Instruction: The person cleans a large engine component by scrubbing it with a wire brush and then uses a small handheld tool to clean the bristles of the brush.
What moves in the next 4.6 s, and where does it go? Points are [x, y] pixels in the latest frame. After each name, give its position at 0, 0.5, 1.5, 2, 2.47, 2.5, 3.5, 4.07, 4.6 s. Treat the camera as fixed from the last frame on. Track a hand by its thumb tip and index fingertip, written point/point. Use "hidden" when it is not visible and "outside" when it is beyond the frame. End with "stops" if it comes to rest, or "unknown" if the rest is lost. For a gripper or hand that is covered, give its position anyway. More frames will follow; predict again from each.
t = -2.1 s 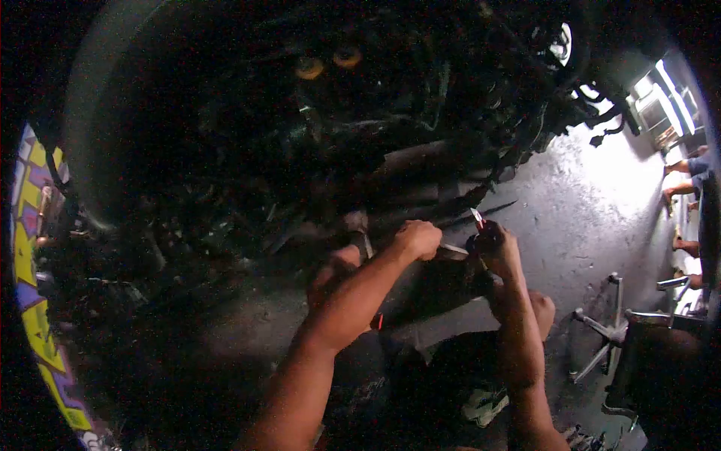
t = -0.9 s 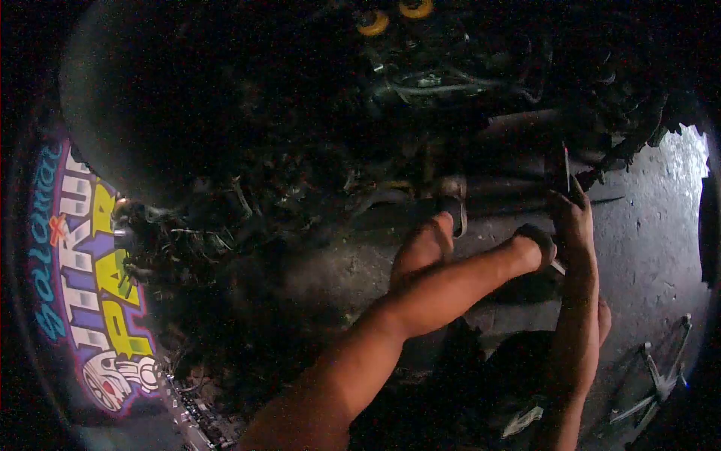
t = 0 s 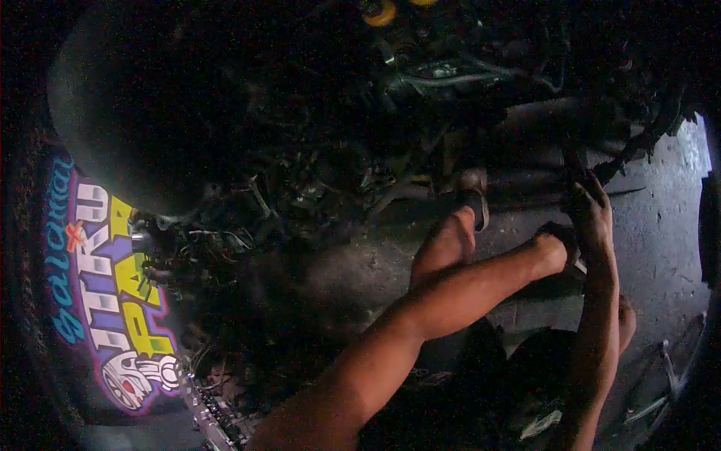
long wire brush: [579, 265] [583, 268] [579, 261] [583, 262] [582, 260] [583, 258] outside [374, 35] hidden
flat red and black phone-like handheld device: [575, 169] [588, 167] [594, 166] [603, 169] [630, 170] [637, 170] [689, 212] [688, 209] [677, 200]
left hand: [570, 252]/[575, 236] [571, 254]/[577, 245] [567, 255]/[564, 248] [567, 256]/[567, 252] [557, 255]/[561, 245] [553, 253]/[557, 242] outside [342, 96]/[318, 81] [326, 53]/[296, 36]
right hand: [581, 178]/[581, 163] [588, 191]/[587, 175] [593, 181]/[598, 178] [598, 187]/[605, 178] [627, 184]/[629, 178] [632, 183]/[634, 177] [684, 220]/[681, 214] [680, 218]/[679, 212] [670, 210]/[669, 207]

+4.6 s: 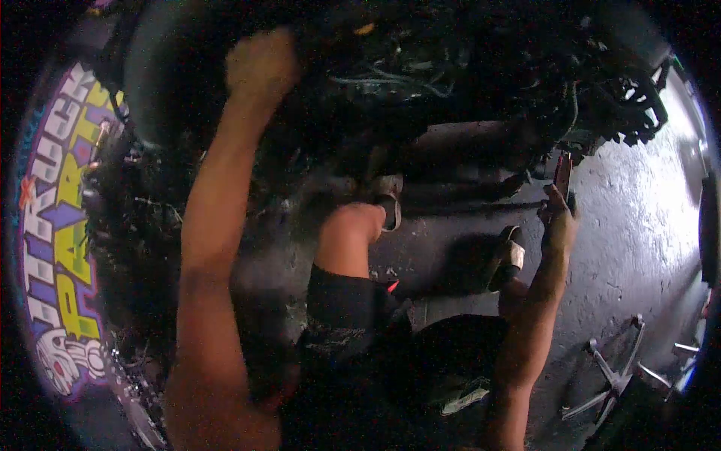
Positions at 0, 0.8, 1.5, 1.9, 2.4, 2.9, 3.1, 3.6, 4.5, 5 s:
long wire brush: hidden hidden [282, 71] [294, 59] [289, 78] [306, 103] [301, 71] [309, 123] [447, 247] [442, 197]
flat red and black phone-like handheld device: [562, 178] [560, 183] [562, 185] [552, 179] [557, 185] [557, 185] [559, 184] [560, 187] [478, 268] [457, 284]
left hand: [294, 55]/[280, 41] [331, 31]/[328, 29] [283, 98]/[286, 106] [309, 68]/[308, 77] [305, 113]/[300, 122] [314, 132]/[315, 141] [315, 103]/[304, 94] [306, 151]/[294, 145] [445, 297]/[432, 272] [418, 221]/[409, 192]
right hand: [553, 186]/[555, 186] [549, 191]/[551, 189] [553, 192]/[554, 193] [545, 188]/[546, 190] [551, 194]/[553, 196] [548, 195]/[552, 198] [550, 192]/[553, 196] [547, 198]/[551, 195] [454, 286]/[479, 275] [450, 295]/[457, 290]

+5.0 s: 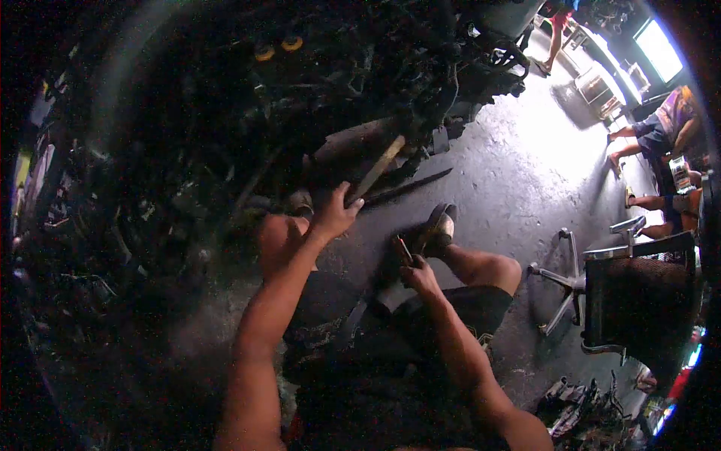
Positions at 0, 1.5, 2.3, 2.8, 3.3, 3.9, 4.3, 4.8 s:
long wire brush: [374, 174] [372, 227] [371, 245] [368, 247] [380, 254] hidden hidden hidden
flat red and black phone-like handheld device: [403, 251] [397, 249] [397, 252] [395, 251] [394, 211] [333, 132] stops
left hand: [361, 198]/[344, 180] [359, 240]/[353, 231] [357, 253]/[354, 244] [355, 253]/[351, 245] [356, 258]/[358, 253] [361, 253]/[365, 248] [358, 252]/[362, 248] [357, 253]/[359, 249]
right hand: [402, 263]/[405, 257] [400, 263]/[407, 248] [403, 268]/[407, 246] [403, 264]/[407, 247] [398, 224]/[396, 222] [329, 140]/[337, 137] [332, 139]/[339, 137] [327, 141]/[330, 135]

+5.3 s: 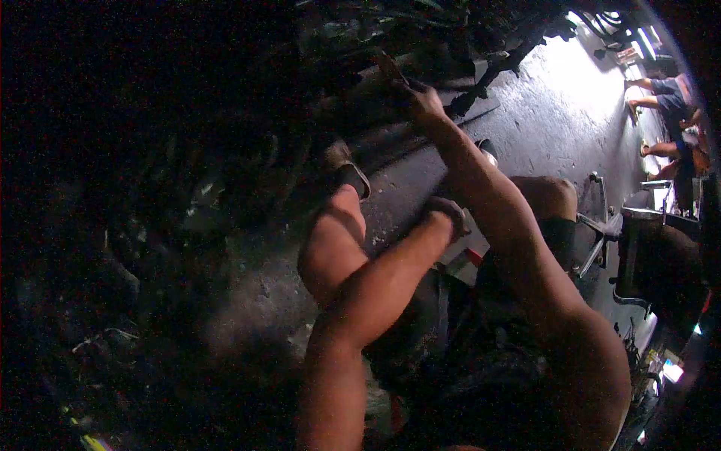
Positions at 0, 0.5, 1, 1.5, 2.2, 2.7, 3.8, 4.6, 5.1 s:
long wire brush: hidden [441, 239] [479, 217] [442, 220] [445, 219] [443, 223] [439, 222] [460, 96] [497, 15]
flat red and black phone-like handheld device: [393, 71] [501, 184] [515, 213] [509, 205] [490, 210] [481, 223] [482, 223] [483, 221] [475, 220]
left hand: [459, 225]/[452, 218] [433, 234]/[428, 224] [461, 236]/[458, 223] [425, 235]/[420, 226] [431, 232]/[425, 223] [431, 237]/[421, 226] [425, 237]/[418, 226] [452, 126]/[425, 121] [487, 61]/[447, 55]
right hand: [398, 82]/[396, 87] [500, 209]/[498, 194] [525, 214]/[514, 208] [515, 218]/[507, 217] [498, 222]/[498, 204] [494, 232]/[493, 213] [486, 234]/[489, 220] [490, 229]/[490, 214] [483, 226]/[484, 216]

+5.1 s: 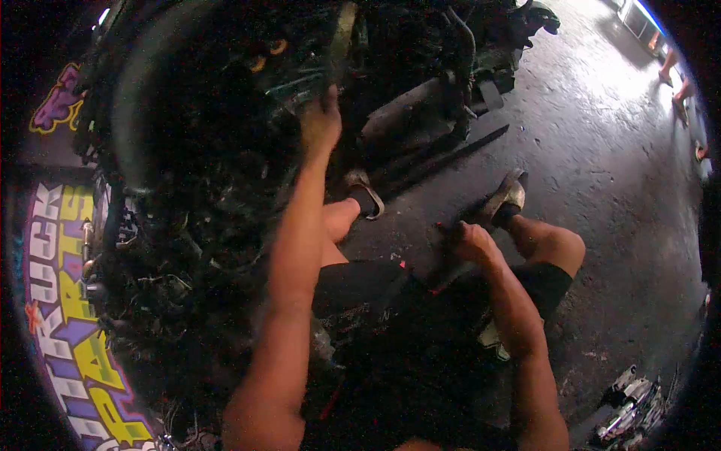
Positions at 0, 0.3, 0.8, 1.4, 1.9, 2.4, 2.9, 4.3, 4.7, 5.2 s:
long wire brush: [340, 51] [349, 96] [407, 188] [399, 196] [386, 190] [394, 191] [393, 189] [393, 194] stops
flat red and black phone-like handheld device: [447, 231] [448, 228] [456, 212] [345, 81] [307, 55] [312, 60] [329, 60] [329, 49] [329, 49] [337, 51]
left hand: [333, 88]/[321, 94] [358, 124]/[359, 136] [395, 196]/[383, 197] [386, 205]/[381, 202] [374, 197]/[365, 196] [378, 202]/[374, 195] [377, 198]/[376, 194] [375, 201]/[373, 197] [374, 204]/[374, 201] [381, 205]/[377, 202]
right hand: [454, 237]/[460, 228] [456, 233]/[459, 222] [464, 229]/[461, 211] [349, 76]/[350, 64] [330, 50]/[295, 40] [340, 70]/[303, 50] [356, 64]/[333, 57] [346, 43]/[328, 37] [355, 52]/[325, 33] [355, 46]/[331, 36]

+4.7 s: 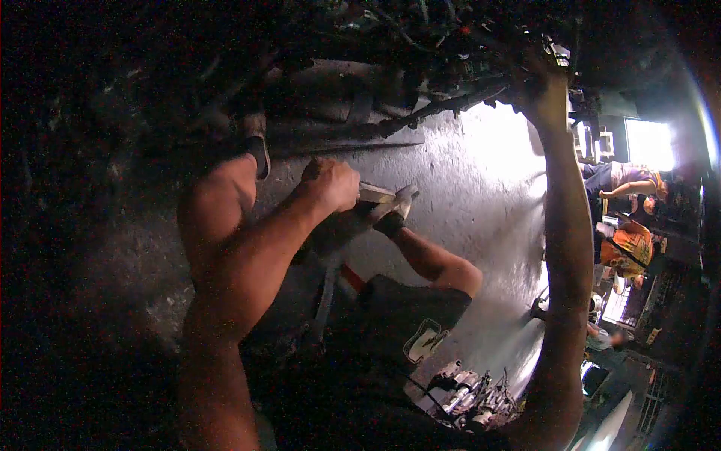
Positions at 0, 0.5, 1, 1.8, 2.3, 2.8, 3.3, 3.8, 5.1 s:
long wire brush: [375, 194] [373, 195] [375, 193] [378, 200] [405, 202] [402, 186] [416, 179] [413, 182] [402, 183]
flat red and black phone-like handheld device: [487, 43] [485, 50] [478, 47] [501, 80] [486, 76] [470, 73] [492, 42] [498, 54] [472, 2]
left hand: [345, 194]/[340, 188] [350, 198]/[339, 188] [350, 195]/[340, 186] [357, 201]/[345, 192] [390, 197]/[375, 189] [398, 187]/[383, 180] [403, 175]/[388, 167] [397, 179]/[385, 170] [379, 181]/[370, 171]
right hand: [503, 76]/[511, 40] [505, 71]/[506, 44] [489, 84]/[505, 46] [506, 93]/[514, 78] [486, 86]/[486, 70] [468, 92]/[468, 80] [498, 61]/[497, 37] [505, 70]/[510, 43] [476, 1]/outside

